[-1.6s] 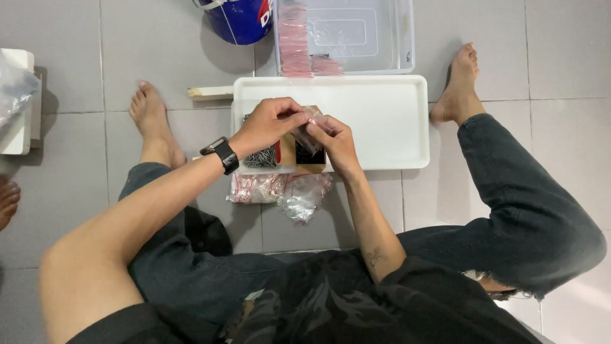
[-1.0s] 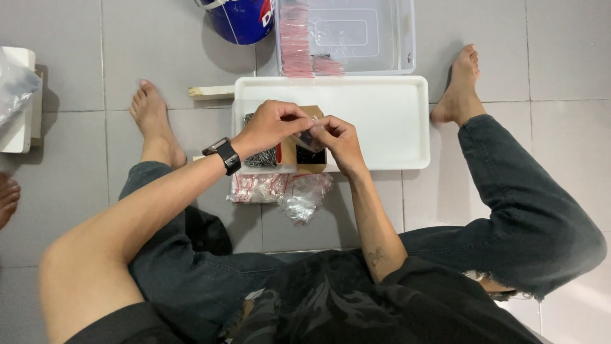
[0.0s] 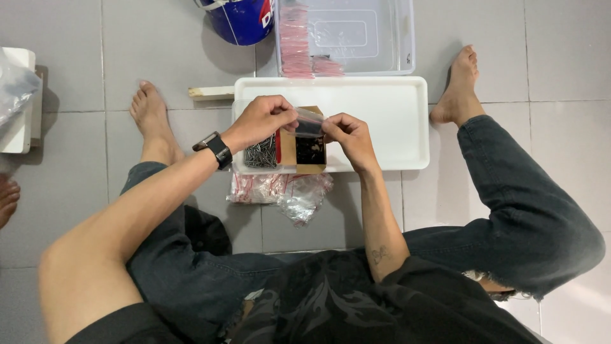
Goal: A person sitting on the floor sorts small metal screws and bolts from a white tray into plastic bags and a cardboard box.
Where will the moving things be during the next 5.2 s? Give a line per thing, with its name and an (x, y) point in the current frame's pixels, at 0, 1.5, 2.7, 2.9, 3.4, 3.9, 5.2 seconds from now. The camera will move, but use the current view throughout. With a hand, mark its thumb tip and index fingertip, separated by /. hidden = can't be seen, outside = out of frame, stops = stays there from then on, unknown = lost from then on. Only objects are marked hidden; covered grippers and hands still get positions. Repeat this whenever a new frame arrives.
small clear zip bag with screws: (308, 122) (311, 52) stops
small clear zip bag with red seal: hidden hidden hidden hidden hidden (309, 188) (275, 99)
left hand: (293, 115)/(296, 117) (263, 93)/(265, 84) (252, 94)/(254, 85) (253, 94)/(253, 84) (245, 90)/(247, 81) (270, 92)/(271, 87) (279, 108)/(279, 88)
right hand: (323, 125)/(323, 127) (304, 59)/(318, 54) (293, 213)/(307, 197) (299, 210)/(306, 202) (301, 212)/(312, 209) (311, 198)/(311, 199) (271, 119)/(282, 112)

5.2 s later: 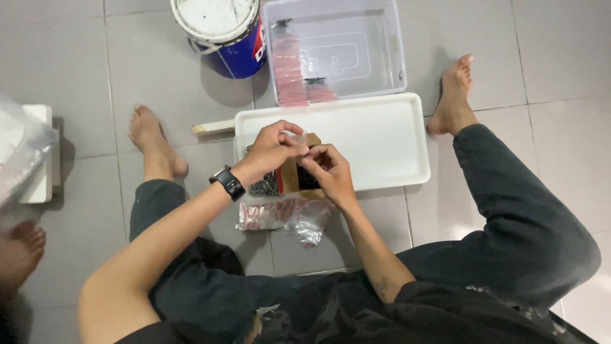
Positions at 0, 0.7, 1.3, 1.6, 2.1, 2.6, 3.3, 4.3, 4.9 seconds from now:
small clear zip bag with red seal: (300, 143) (313, 130) (313, 136) (316, 146) (302, 157) (297, 158) (296, 155) (254, 142) (225, 175)
left hand: (305, 151)/(302, 133) (312, 145)/(310, 138) (303, 141)/(308, 124) (309, 149)/(312, 142) (293, 154)/(295, 151) (288, 157)/(295, 156) (289, 154)/(292, 153) (240, 145)/(248, 140) (214, 173)/(221, 176)
right hand: (299, 161)/(307, 153) (308, 149)/(312, 147) (321, 149)/(320, 147) (320, 158)/(318, 149) (314, 157)/(311, 151) (307, 160)/(302, 154) (304, 156)/(299, 151) (347, 203)/(342, 186) (348, 173)/(350, 177)

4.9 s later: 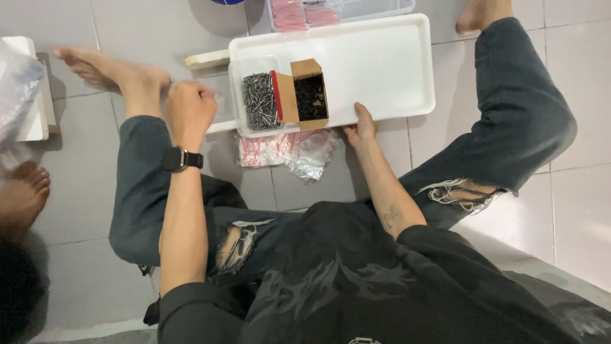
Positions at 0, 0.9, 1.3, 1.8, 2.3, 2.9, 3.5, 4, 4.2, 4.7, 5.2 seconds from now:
small clear zip bag with red seal: (216, 97) hidden hidden hidden (211, 92) (178, 12) (236, 23) (273, 29) (285, 36) (286, 52) (289, 58)
white plastic tray: (332, 75) (329, 64) (329, 66) (319, 40) stops
clear plastic storage bin: (340, 10) (340, 10) (340, 10) (340, 10) outside outside outside outside stops
left hand: (203, 95)/(212, 99) (231, 111)/(239, 109) (231, 117)/(240, 118) (230, 119)/(236, 120) (209, 89)/(220, 95) (174, 28)/(175, 8) (224, 38)/(234, 23) (260, 37)/(267, 22) (271, 42)/(279, 31) (273, 53)/(286, 45) (278, 57)/(284, 50)
right hand: (358, 103)/(360, 110) (419, 59)/(428, 53) (419, 62)/(430, 61) (391, 6)/(388, 0) outside/(336, 1) (329, 9)/(333, 3) (338, 14)/(332, 1) (321, 13)/(322, 5) (290, 38)/(295, 18) (304, 63)/(294, 62) (305, 68)/(291, 73)

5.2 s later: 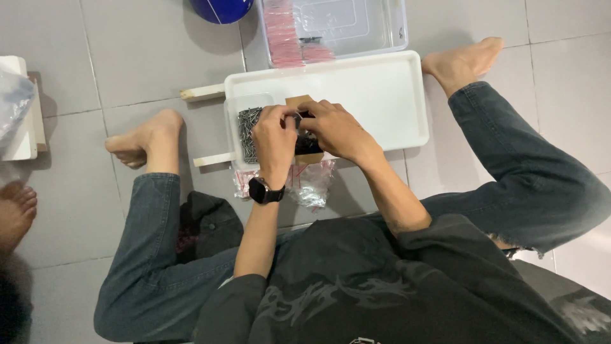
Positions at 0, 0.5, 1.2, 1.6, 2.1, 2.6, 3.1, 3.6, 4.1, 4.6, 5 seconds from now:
small clear zip bag with red seal: (299, 118) (303, 116) (295, 121) (290, 120) (291, 116) (299, 119) (299, 119) (300, 119) (300, 125) (285, 113) (289, 119)
left hand: (289, 118)/(295, 113) (289, 121)/(287, 127) (273, 126)/(269, 141) (275, 128)/(272, 141) (282, 123)/(274, 136) (292, 122)/(283, 137) (288, 121)/(281, 136) (287, 118)/(278, 135) (292, 125)/(283, 138) (271, 116)/(268, 128) (270, 117)/(263, 129)
right hand: (314, 127)/(300, 131) (315, 116)/(297, 101) (315, 147)/(310, 140) (311, 140)/(311, 138) (313, 105)/(309, 100) (310, 121)/(301, 102) (324, 106)/(310, 97) (308, 119)/(295, 104) (312, 121)/(308, 124) (310, 145)/(309, 137) (313, 150)/(308, 143)

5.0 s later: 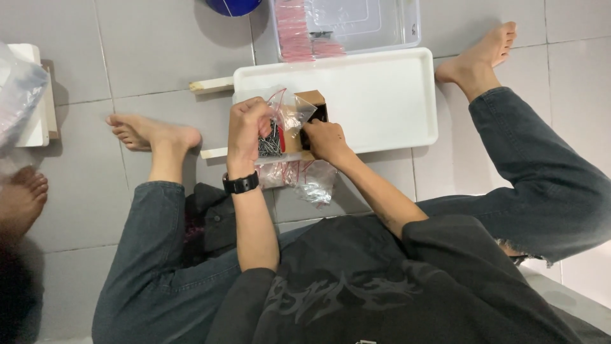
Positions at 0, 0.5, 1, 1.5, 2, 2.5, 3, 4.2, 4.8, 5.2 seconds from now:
small clear zip bag with red seal: (292, 110) (293, 103) (304, 116) (295, 102) (278, 96) (284, 101) (288, 100) (298, 100) (289, 89) (295, 98)
left hand: (272, 107)/(265, 120) (282, 110)/(278, 121) (297, 115)/(291, 127) (280, 106)/(270, 117) (261, 99)/(253, 114) (281, 111)/(269, 128) (285, 106)/(278, 118) (275, 105)/(284, 103) (289, 97)/(283, 87) (296, 107)/(295, 98)
right hand: (315, 140)/(310, 133) (316, 106)/(317, 97) (310, 107)/(307, 106) (325, 124)/(322, 119) (316, 141)/(314, 129) (314, 135)/(312, 131) (312, 142)/(307, 131) (316, 137)/(312, 134) (317, 131)/(313, 127) (326, 104)/(327, 99)

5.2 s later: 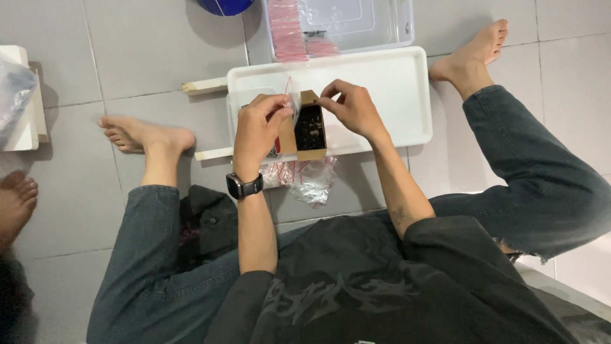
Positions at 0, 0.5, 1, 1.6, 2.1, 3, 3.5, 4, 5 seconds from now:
small clear zip bag with red seal: (291, 98) (311, 105) (310, 105) (310, 108) (311, 109) (308, 96) (306, 104) (300, 112) (290, 103)
black screw: (316, 100) (319, 95) (322, 87) (314, 102) (319, 103) hidden hidden hidden hidden
left hand: (292, 107)/(291, 98) (307, 122)/(304, 118) (303, 115)/(305, 119) (301, 114)/(311, 120) (298, 108)/(311, 104) (315, 115)/(304, 85) (293, 101)/(283, 112) (289, 110)/(287, 110) (275, 104)/(274, 103)
right hand: (322, 104)/(323, 99) (324, 108)/(322, 105) (327, 85)/(325, 84) (319, 107)/(319, 106) (328, 108)/(321, 103) (328, 94)/(323, 94) (319, 107)/(313, 108) (310, 115)/(308, 111) (310, 141)/(310, 129)

